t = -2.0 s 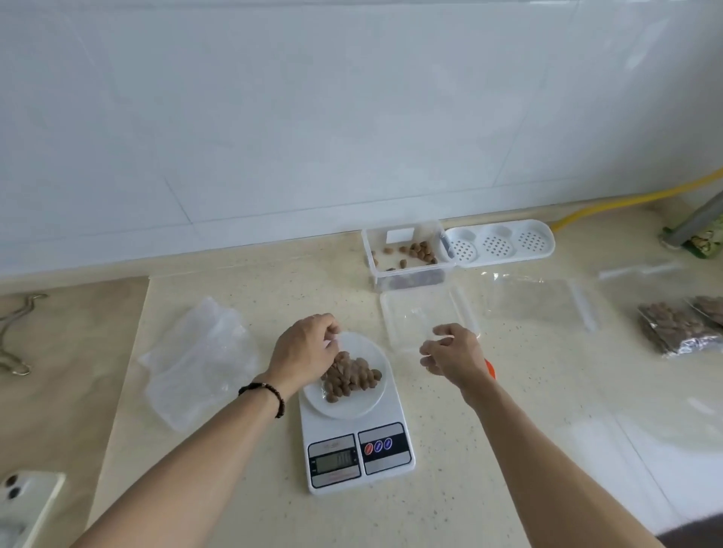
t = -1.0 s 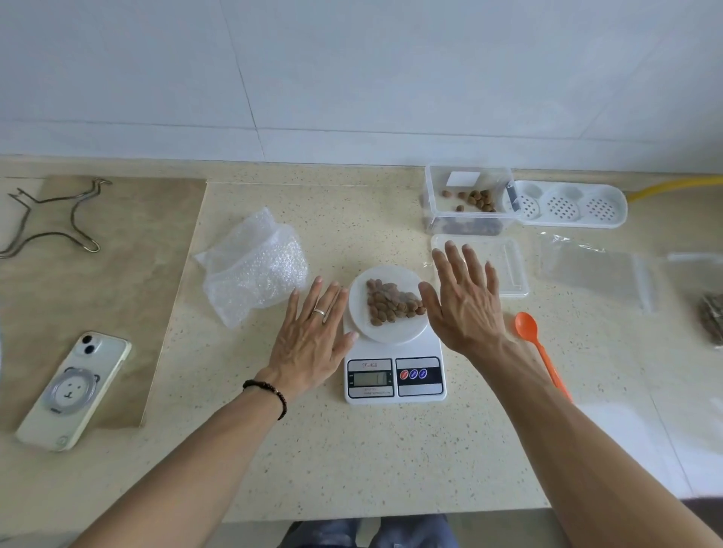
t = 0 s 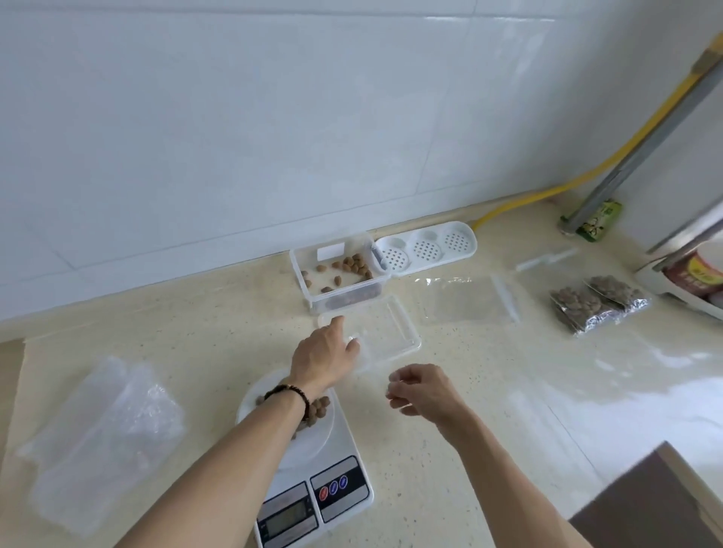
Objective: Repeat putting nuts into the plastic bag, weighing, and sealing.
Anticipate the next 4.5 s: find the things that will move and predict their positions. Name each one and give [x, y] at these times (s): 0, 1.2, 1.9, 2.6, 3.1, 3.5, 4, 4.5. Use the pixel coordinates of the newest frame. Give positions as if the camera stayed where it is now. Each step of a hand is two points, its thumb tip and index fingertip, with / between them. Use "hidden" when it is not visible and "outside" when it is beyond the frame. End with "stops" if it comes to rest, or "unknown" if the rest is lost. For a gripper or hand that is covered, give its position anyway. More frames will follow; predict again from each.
clear zip bag of nuts: [339, 393] [353, 374] [378, 359] [527, 289] [571, 277] [564, 289] stops
left hand: [353, 334]/[340, 322] [353, 289]/[342, 314] [390, 274]/[387, 297] [520, 230]/[519, 243] [552, 237]/[557, 242] [553, 250]/[541, 248] [473, 310]/[457, 269] [455, 263]/[463, 246]
right hand: [391, 386]/[390, 388] [397, 308]/[397, 322] [404, 288]/[409, 300] [537, 261]/[527, 283] [605, 285]/[616, 281] [602, 295]/[615, 285] [494, 296]/[506, 275] [508, 264]/[508, 248]

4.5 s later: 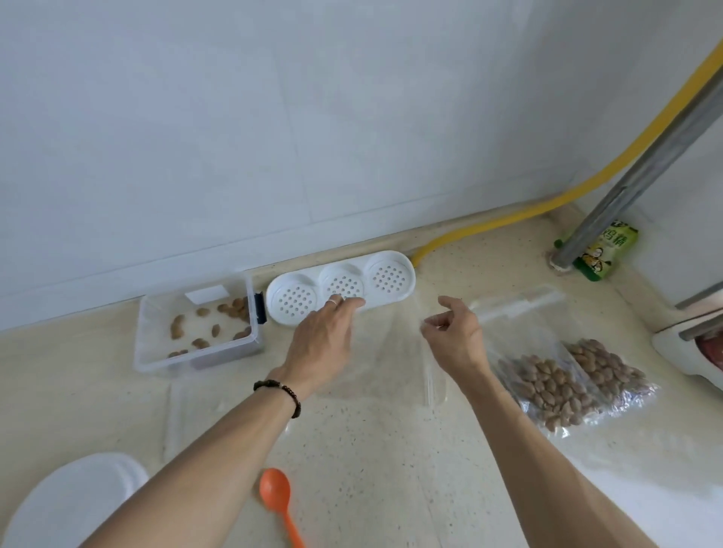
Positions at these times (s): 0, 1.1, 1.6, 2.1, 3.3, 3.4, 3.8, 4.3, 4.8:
orange plastic spoon: [288, 522] [288, 522] [288, 522] [288, 522] [288, 522] [294, 530] [242, 464] [165, 426] [124, 355]
clear zip bag: [382, 350] [101, 488] [71, 524] [71, 524] [71, 524] [71, 524] [71, 524] [88, 488] [52, 430]
left hand: [343, 323]/[362, 297] [4, 488]/[23, 459] outside outside outside/[166, 520] outside/[188, 501] [113, 498]/[126, 434] [70, 445]/[101, 422] [28, 390]/[62, 389]
right hand: [427, 324]/[439, 297] [136, 476]/[170, 439] outside/[125, 541] outside outside/[333, 544] outside/[327, 543] [230, 499]/[225, 497] [122, 488]/[121, 477] [101, 422]/[94, 417]

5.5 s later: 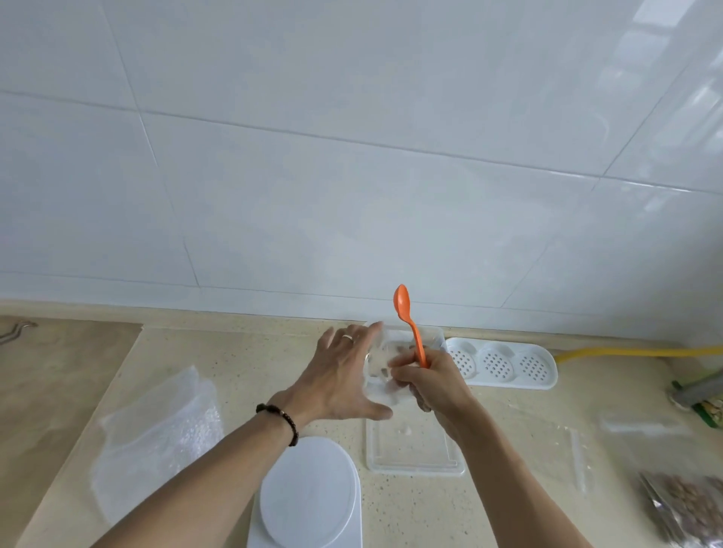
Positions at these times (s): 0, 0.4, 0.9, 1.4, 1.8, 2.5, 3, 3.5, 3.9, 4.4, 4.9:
orange plastic spoon: [416, 332] [415, 331] [445, 342] [449, 355] [433, 369] [431, 361] [432, 342] [418, 332] [427, 320] [440, 353] [416, 368]
clear zip bag: [367, 379] [358, 373] [348, 371] [353, 378] [359, 379] [353, 362] [349, 348] [367, 351] [352, 366] [347, 359] [345, 359]
left hand: [393, 413]/[382, 320] [380, 389]/[368, 329] [372, 388]/[365, 339] [377, 395]/[374, 347] [379, 392]/[375, 341] [379, 375]/[364, 340] [395, 365]/[385, 328] [403, 359]/[384, 306] [382, 353]/[368, 307] [370, 367]/[367, 317] [374, 375]/[368, 317]
right hand: [399, 375]/[393, 369] [402, 352]/[396, 364] [458, 350]/[450, 342] [462, 349]/[456, 337] [450, 361]/[445, 355] [456, 367]/[456, 358] [457, 337]/[454, 331] [438, 327]/[434, 325] [447, 320]/[442, 319] [459, 355]/[447, 355] [439, 367]/[425, 364]

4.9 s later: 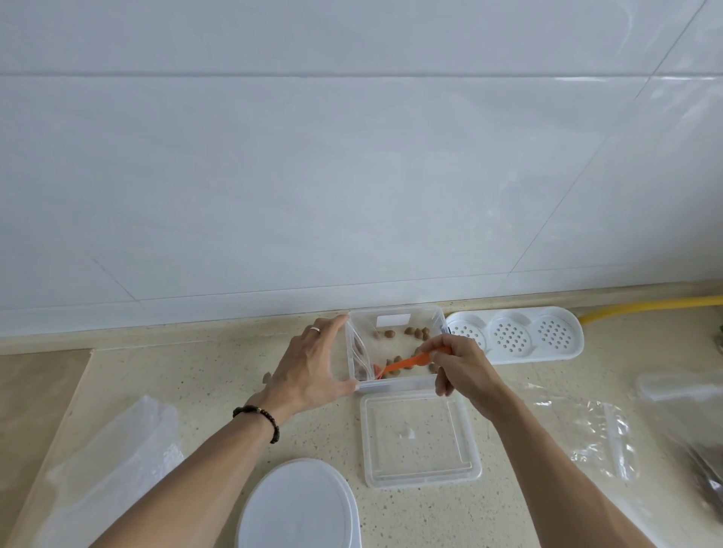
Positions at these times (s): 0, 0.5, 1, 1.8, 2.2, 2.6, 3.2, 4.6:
orange plastic spoon: [412, 362] [420, 348] [420, 322] [445, 355] [409, 367] [415, 359] [433, 319] [409, 359]
clear zip bag: [325, 364] [324, 359] [334, 353] [331, 375] [338, 379] [340, 374] [338, 355] [334, 378]
left hand: [361, 379]/[347, 309] [350, 365]/[340, 306] [366, 351]/[353, 312] [367, 376]/[354, 317] [372, 379]/[354, 317] [370, 376]/[354, 316] [375, 360]/[366, 325] [374, 376]/[358, 318]
right hand: [440, 358]/[423, 356] [455, 352]/[445, 342] [458, 314]/[441, 312] [467, 346]/[455, 353] [438, 362]/[423, 362] [453, 362]/[440, 353] [478, 315]/[460, 311] [442, 351]/[426, 347]

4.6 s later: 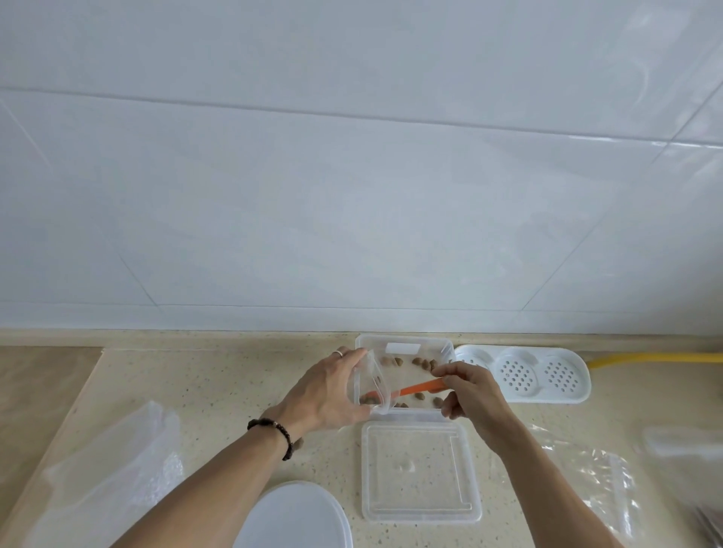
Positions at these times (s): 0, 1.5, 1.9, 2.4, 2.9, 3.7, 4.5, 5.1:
orange plastic spoon: [416, 389] [544, 433] outside outside stops
clear zip bag: [341, 401] [375, 430] outside outside outside outside outside outside
left hand: [381, 402]/[369, 343] [413, 426]/[394, 380] outside/[486, 476] outside/[499, 513] [340, 520]/[343, 542] [245, 534]/[254, 497] outside outside/[294, 528]
right hand: [450, 384]/[434, 378] [594, 460]/[589, 446] outside outside outside outside/[437, 515] outside outside/[435, 546]

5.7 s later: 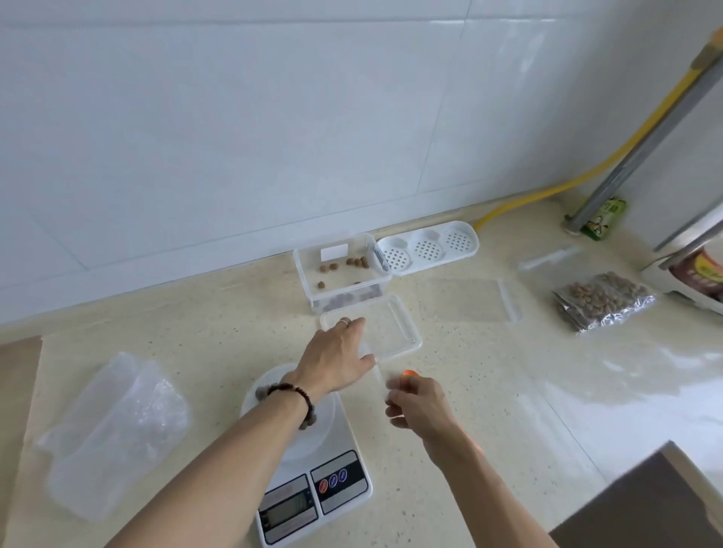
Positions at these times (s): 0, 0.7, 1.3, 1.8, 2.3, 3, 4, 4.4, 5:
clear zip bag: [337, 386] [372, 337] [390, 321] [460, 291] [611, 234] [609, 268] [607, 277] [607, 277] hidden
clear zip bag: [469, 301] [469, 301] hidden hidden hidden hidden [497, 289] [430, 286] [297, 384]
left hand: [375, 350]/[363, 327] [371, 277]/[369, 283] [402, 265]/[400, 284] [456, 240]/[457, 256] [578, 209]/[587, 216] [574, 242]/[570, 246] [466, 282]/[465, 278] [381, 280]/[392, 276] [250, 368]/[248, 356]
right hand: [394, 398]/[386, 392] [418, 297]/[418, 331] [418, 276]/[419, 291] [489, 249]/[487, 262] [596, 254]/[592, 251] [630, 272]/[635, 266] [517, 287]/[512, 273] [454, 269]/[447, 264] [345, 349]/[350, 339]

